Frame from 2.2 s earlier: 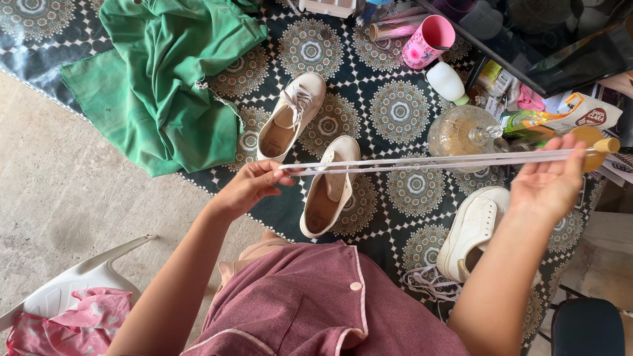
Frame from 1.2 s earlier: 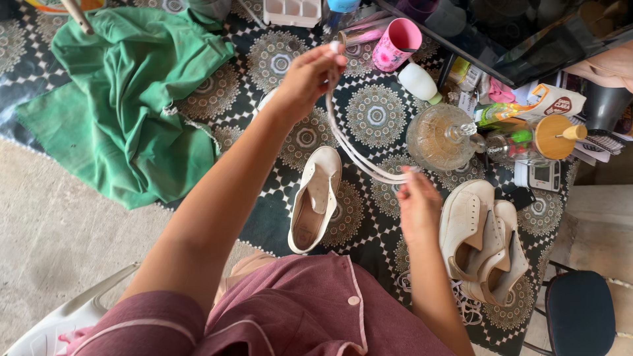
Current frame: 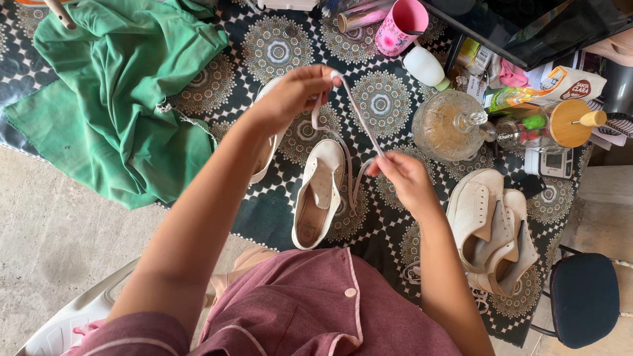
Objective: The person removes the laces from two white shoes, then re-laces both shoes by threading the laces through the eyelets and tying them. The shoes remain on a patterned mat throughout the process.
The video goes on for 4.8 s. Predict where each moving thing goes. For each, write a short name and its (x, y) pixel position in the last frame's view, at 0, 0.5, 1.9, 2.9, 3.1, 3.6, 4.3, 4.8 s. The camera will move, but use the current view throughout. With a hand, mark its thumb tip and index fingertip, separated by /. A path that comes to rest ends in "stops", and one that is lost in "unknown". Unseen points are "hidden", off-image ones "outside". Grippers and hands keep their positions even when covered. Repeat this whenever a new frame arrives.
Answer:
white shoelace: (354, 158) (362, 84) (335, 130) (337, 132) (338, 133) (338, 134) (301, 167) (336, 170)
left hand: (333, 77)/(339, 86) (321, 9)/(319, 15) (329, 179)/(331, 169) (326, 177)/(324, 172) (324, 177)/(321, 175) (331, 180)/(322, 177) (286, 206)/(283, 200) (322, 155)/(319, 148)
right hand: (381, 162)/(372, 167) (385, 210)/(379, 210) (346, 169)/(346, 165) (328, 184)/(338, 163) (334, 185)/(335, 166) (335, 181)/(335, 174) (337, 181)/(337, 166) (368, 163)/(354, 164)

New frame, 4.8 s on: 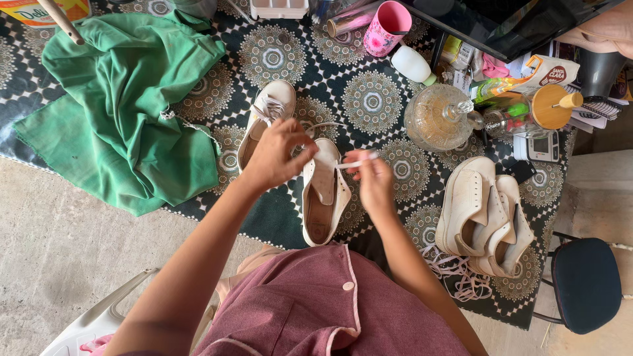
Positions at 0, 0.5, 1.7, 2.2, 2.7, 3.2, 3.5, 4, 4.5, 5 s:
white shoelace: (332, 163) (327, 181) (335, 182) (326, 204) (323, 201) (315, 177) (317, 167) (318, 164) (307, 171) (309, 167)
left hand: (318, 149)/(314, 143) (331, 150)/(342, 130) (327, 157)/(334, 156) (322, 144)/(332, 145) (325, 168)/(327, 153) (278, 154)/(287, 156) (309, 114)/(317, 113) (320, 191)/(298, 167) (309, 182)/(308, 175) (309, 179)/(305, 166)
right hand: (363, 155)/(350, 158) (314, 200)/(309, 209) (350, 259)/(346, 298) (341, 219)/(354, 245) (316, 165)/(315, 149) (329, 167)/(334, 154) (312, 190)/(314, 191) (317, 160)/(313, 157) (310, 165)/(307, 164) (315, 176)/(320, 171)

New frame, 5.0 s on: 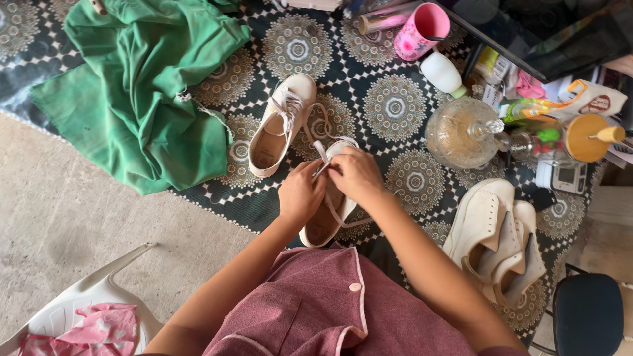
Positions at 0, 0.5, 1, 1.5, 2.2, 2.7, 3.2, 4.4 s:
white shoelace: (324, 161) (325, 160) (323, 186) (338, 174) (327, 171) (333, 183) (332, 188) (342, 176)
white canvas sneaker: (331, 196) (329, 195) (325, 175) (328, 189) stops
left hand: (324, 174)/(321, 160) (321, 170)/(323, 161) (306, 152)/(306, 143) (316, 170)/(320, 158) (318, 167)/(317, 157) (318, 168)/(318, 157) (329, 153)/(327, 137) (337, 141)/(342, 141)
right hand: (329, 171)/(335, 167) (327, 168)/(332, 168) (320, 274)/(325, 273) (359, 139)/(361, 133) (325, 176)/(335, 165) (324, 223)/(331, 218) (353, 149)/(355, 139) (357, 176)/(358, 174)

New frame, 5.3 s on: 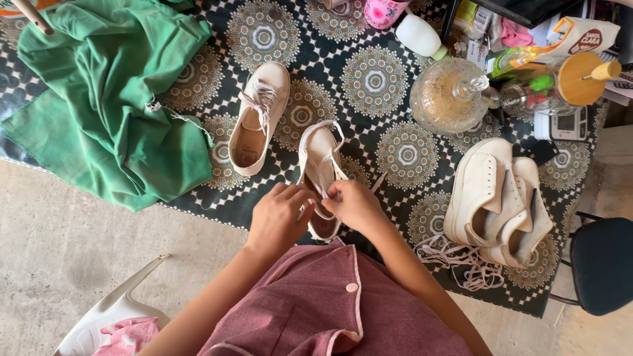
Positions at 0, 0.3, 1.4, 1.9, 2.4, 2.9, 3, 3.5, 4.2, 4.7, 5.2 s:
white shoelace: (324, 178) (329, 186) (328, 187) (324, 185) (324, 191) (321, 189) (321, 186) (319, 188) (329, 210) (307, 245) (312, 255)
white canvas sneaker: (321, 182) (321, 182) (321, 182) (321, 182) (321, 182) (321, 182) (321, 182) (321, 182) (308, 184) stops
left hand: (312, 208)/(311, 200) (332, 231)/(329, 228) (332, 211)/(326, 176) (329, 220)/(318, 174) (332, 229)/(329, 186) (331, 230)/(323, 179) (330, 233)/(322, 181) (328, 240)/(311, 191) (316, 199)/(320, 182) (318, 185)/(318, 158) (327, 188)/(320, 157)
right hand: (325, 205)/(330, 204) (344, 210)/(340, 210) (340, 191)/(331, 162) (326, 195)/(315, 169) (321, 196)/(315, 176) (317, 198)/(316, 172) (314, 204)/(324, 165) (329, 227)/(327, 228) (367, 263)/(358, 260) outside outside

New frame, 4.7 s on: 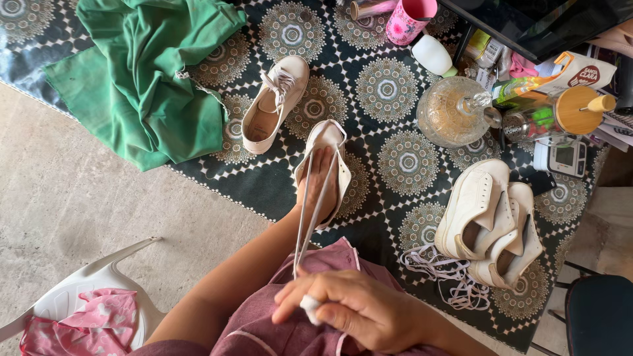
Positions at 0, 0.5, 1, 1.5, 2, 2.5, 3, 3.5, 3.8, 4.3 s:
white shoelace: (314, 203) (316, 214) (325, 199) (324, 184) (335, 186) (338, 190) (337, 195) (350, 184) (353, 156) (346, 170)
left hand: (328, 180)/(332, 154) (336, 180)/(334, 150) (298, 209)/(314, 205) (313, 163)/(311, 155) (323, 182)/(337, 158) (328, 173)/(328, 167) (349, 175)/(363, 160) (379, 145)/(375, 145) (403, 179)/(411, 167) (314, 176)/(305, 153)
right hand: (327, 308)/(310, 312) (337, 320)/(327, 327) (354, 188)/(357, 187) (327, 196)/(334, 200) (340, 213)/(352, 221) (335, 219)/(340, 220) (333, 216)/(338, 219) (328, 217)/(334, 224) (330, 215)/(334, 206) (342, 218)/(343, 221)

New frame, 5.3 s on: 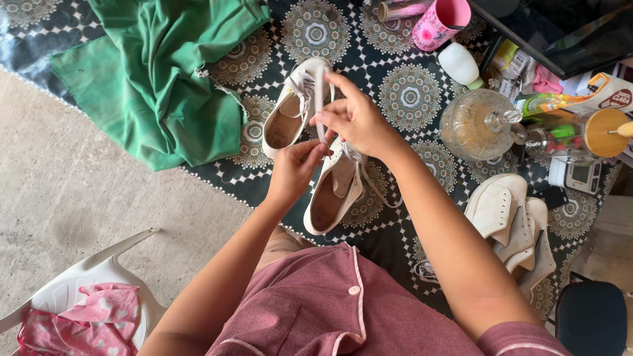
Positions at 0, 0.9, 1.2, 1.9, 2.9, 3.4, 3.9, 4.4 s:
white shoelace: (341, 146) (339, 156) (334, 159) (334, 154) (357, 197) (356, 173) (354, 178) (354, 169)
white canvas sneaker: (334, 185) (336, 188) (334, 189) (335, 185) (341, 171) stops
left hand: (325, 149)/(328, 149) (334, 180)/(327, 162) (327, 177)/(327, 164) (326, 169)/(328, 159) (326, 150)/(329, 144) (330, 155)/(340, 140) (362, 166)/(356, 157) (352, 178)/(344, 166)
right hand: (318, 117)/(319, 81) (336, 154)/(334, 150) (336, 159)/(334, 154) (333, 163)/(337, 158) outside (383, 167)/(384, 153) (359, 176)/(359, 173) (354, 185)/(358, 180)

